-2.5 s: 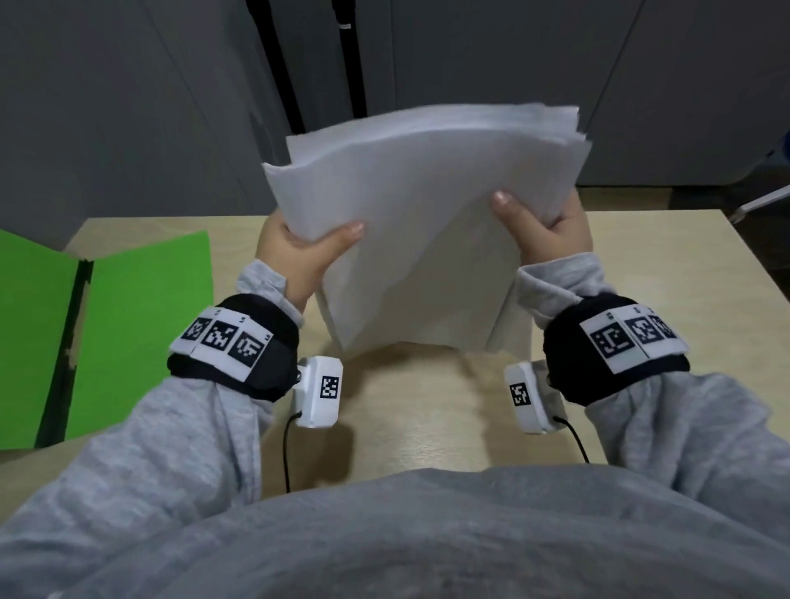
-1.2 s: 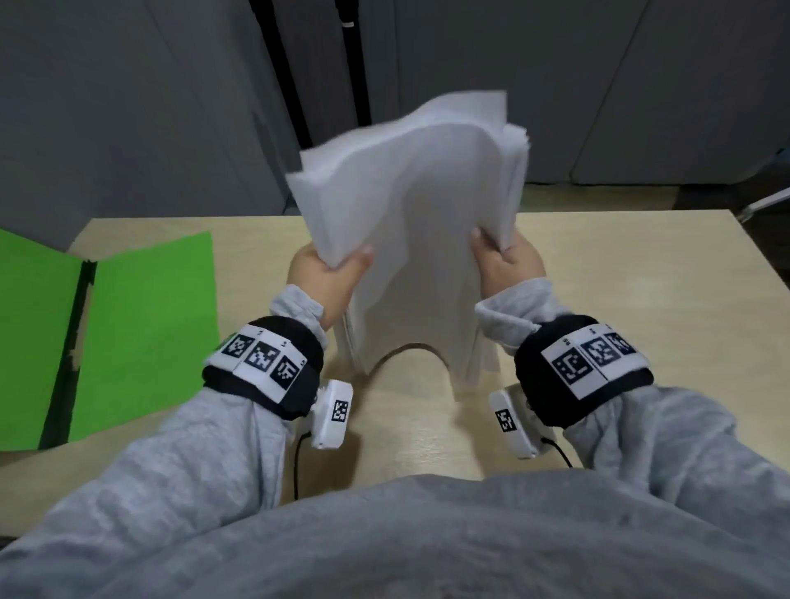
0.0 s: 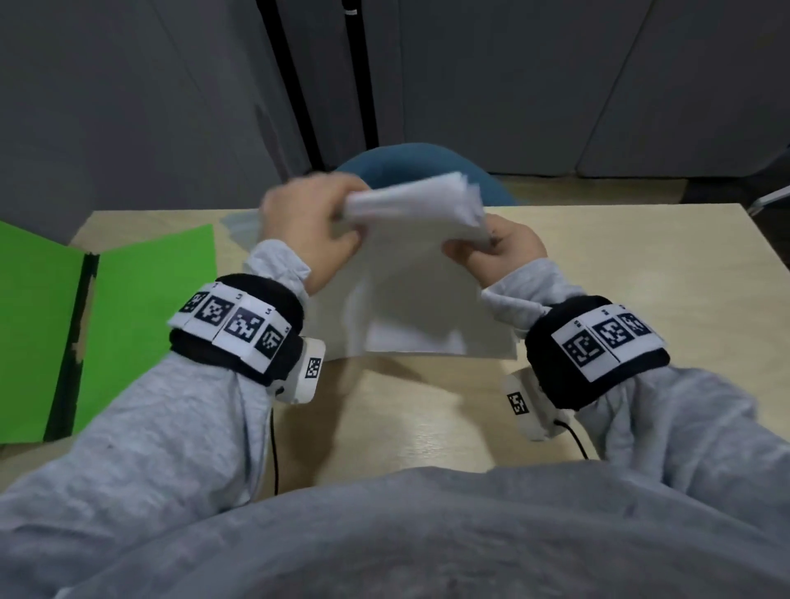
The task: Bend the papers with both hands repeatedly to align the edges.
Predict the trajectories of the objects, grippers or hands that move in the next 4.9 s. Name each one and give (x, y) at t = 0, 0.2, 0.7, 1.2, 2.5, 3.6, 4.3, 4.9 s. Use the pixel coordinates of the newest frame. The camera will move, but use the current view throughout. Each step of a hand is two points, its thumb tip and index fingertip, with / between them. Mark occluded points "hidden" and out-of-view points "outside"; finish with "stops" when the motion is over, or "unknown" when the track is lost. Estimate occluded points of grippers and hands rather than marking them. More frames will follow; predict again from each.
stack of white papers: (401, 266) (390, 256) (407, 188) (412, 225) (407, 265) (410, 289) (398, 261) (386, 261)
left hand: (364, 225)/(366, 191) (294, 232)/(206, 182) (305, 217)/(299, 198) (317, 256)/(295, 238) (310, 273)/(301, 258) (311, 261)/(284, 247) (297, 271)/(279, 256) (293, 222)/(306, 208)
right hand: (447, 244)/(447, 245) (476, 239)/(479, 235) (497, 213)/(500, 212) (501, 246)/(512, 238) (498, 262)/(501, 254) (503, 269)/(505, 253) (493, 265)/(496, 254) (492, 252)/(554, 215)

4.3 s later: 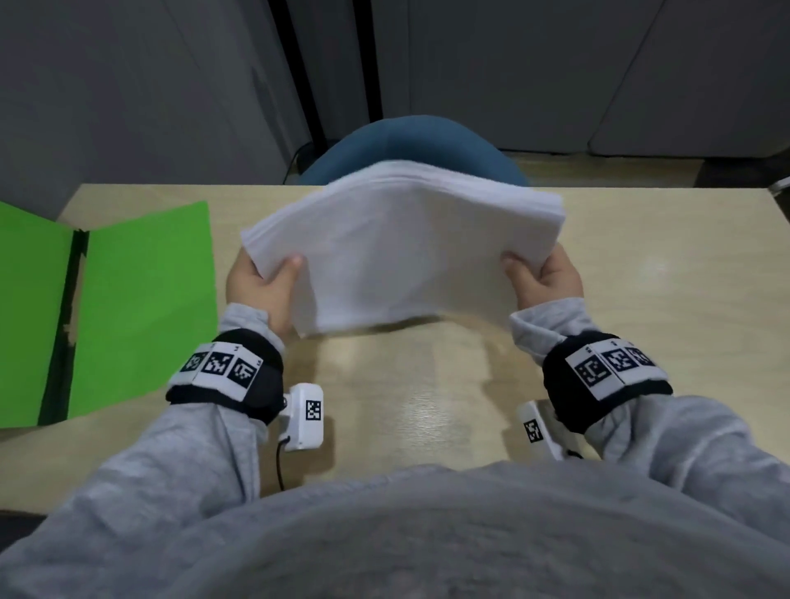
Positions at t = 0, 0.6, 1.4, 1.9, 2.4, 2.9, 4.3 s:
stack of white papers: (405, 247) (392, 248) (430, 189) (418, 219) (408, 214) (390, 276) (425, 229)
left hand: (296, 256)/(277, 239) (291, 204)/(306, 188) (363, 187)/(343, 146) (379, 222)/(370, 220) (339, 220)/(334, 232) (360, 226)/(388, 218) (335, 261)/(321, 252)
right hand: (507, 254)/(511, 242) (506, 239)/(575, 200) (512, 177)/(522, 189) (474, 208)/(467, 212) (482, 212)/(492, 180) (487, 240)/(466, 232) (513, 265)/(514, 269)

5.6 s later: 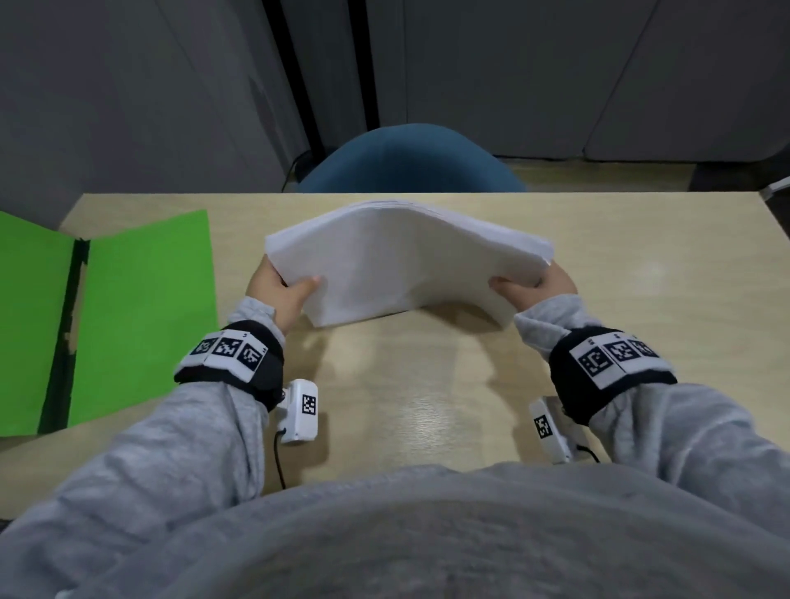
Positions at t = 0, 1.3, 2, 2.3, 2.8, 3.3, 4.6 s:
stack of white papers: (407, 257) (398, 231) (425, 230) (421, 225) (414, 239) (422, 230) (405, 237)
left hand: (320, 277)/(301, 253) (329, 194)/(338, 195) (349, 205)/(314, 208) (347, 206)/(321, 205) (314, 161)/(321, 172) (374, 218)/(374, 231) (373, 202)/(362, 92)
right hand: (493, 273)/(506, 254) (505, 218)/(509, 227) (504, 197)/(497, 192) (503, 198)/(494, 195) (498, 197)/(491, 196) (473, 222)/(473, 234) (486, 248)/(470, 261)

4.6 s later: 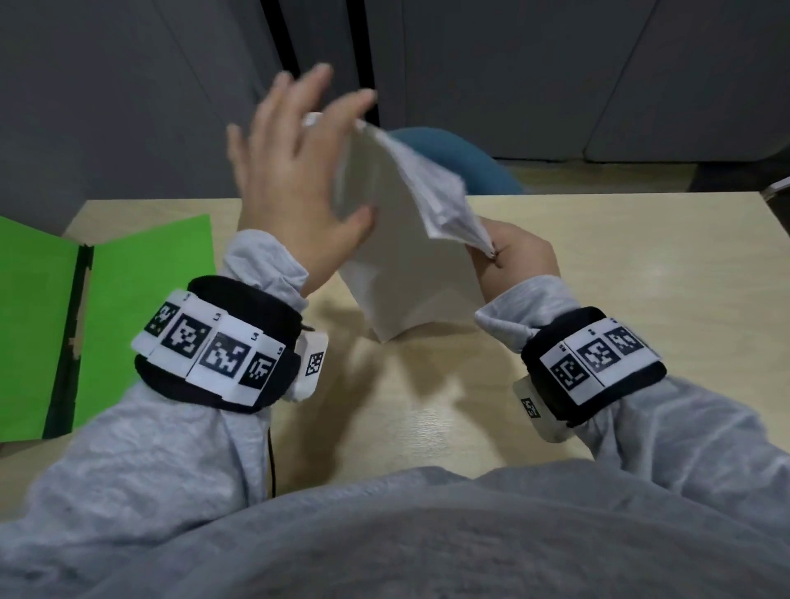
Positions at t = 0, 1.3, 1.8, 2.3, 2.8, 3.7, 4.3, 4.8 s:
stack of white papers: (405, 241) (407, 254) (420, 226) (417, 246) (416, 232) (398, 262) (413, 250) (433, 227)
left hand: (373, 206)/(361, 98) (332, 278)/(317, 292) (339, 271)/(324, 273) (356, 302)/(341, 300) (320, 259)/(308, 251) (305, 261)/(296, 255) (357, 185)/(373, 170) (326, 172)/(315, 173)
right hand: (485, 251)/(470, 264) (480, 278)/(485, 284) (499, 267)/(500, 286) (477, 299)/(487, 306) (507, 236)/(510, 250) (499, 259)/(520, 226) (485, 225)/(451, 197) (496, 203)/(496, 229)

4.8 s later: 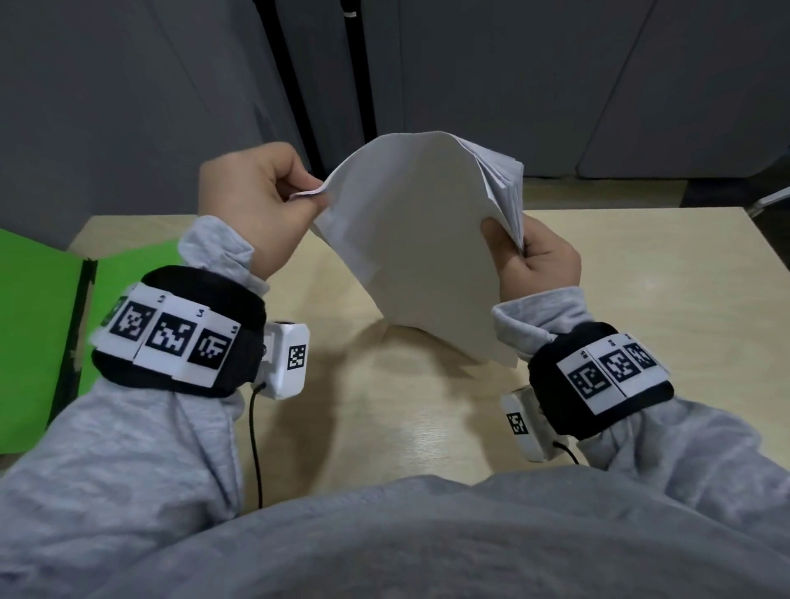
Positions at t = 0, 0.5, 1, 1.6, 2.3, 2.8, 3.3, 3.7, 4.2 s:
left hand: (325, 189)/(315, 191) (346, 226)/(331, 229) (366, 261)/(354, 268) (377, 296)/(359, 307) (377, 297)/(365, 300) (380, 320)/(362, 328) (383, 349)/(364, 348) (385, 280)/(362, 239) (364, 204)/(370, 178)
right hand: (486, 218)/(485, 242) (498, 215)/(499, 250) (501, 222)/(505, 253) (488, 221)/(490, 254) (490, 221)/(492, 255) (491, 223)/(491, 254) (494, 223)/(493, 250) (505, 220)/(500, 245) (488, 220)/(484, 241)

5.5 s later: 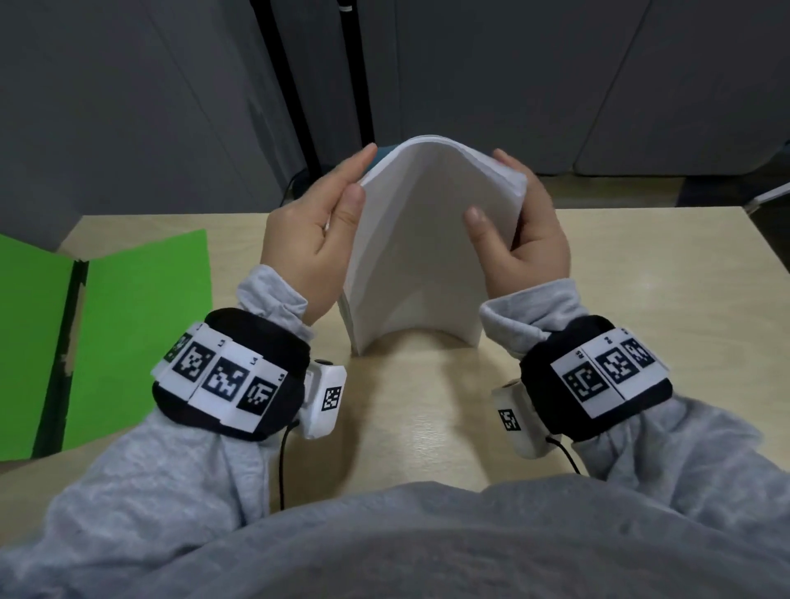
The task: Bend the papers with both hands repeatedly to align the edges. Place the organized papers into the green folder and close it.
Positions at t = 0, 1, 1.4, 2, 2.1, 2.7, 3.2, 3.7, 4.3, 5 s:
stack of white papers: (420, 241) (359, 240) (405, 228) (406, 256) (401, 276) (410, 261) (413, 266) (489, 287) (511, 284) (307, 277)
left hand: (352, 184)/(364, 145) (250, 213)/(252, 200) (303, 251)/(306, 238) (307, 276)/(294, 262) (321, 288)/(300, 276) (320, 293)/(306, 285) (309, 263)/(310, 261) (429, 228)/(449, 220) (436, 271)/(397, 211) (229, 254)/(195, 251)
right hand: (476, 207)/(485, 165) (486, 262)/(496, 259) (486, 232)/(491, 249) (499, 253)/(509, 251) (480, 273)/(494, 267) (494, 273)/(503, 279) (504, 271)/(549, 242) (539, 270)/(510, 283) (574, 279)/(580, 287) (363, 272)/(366, 278)

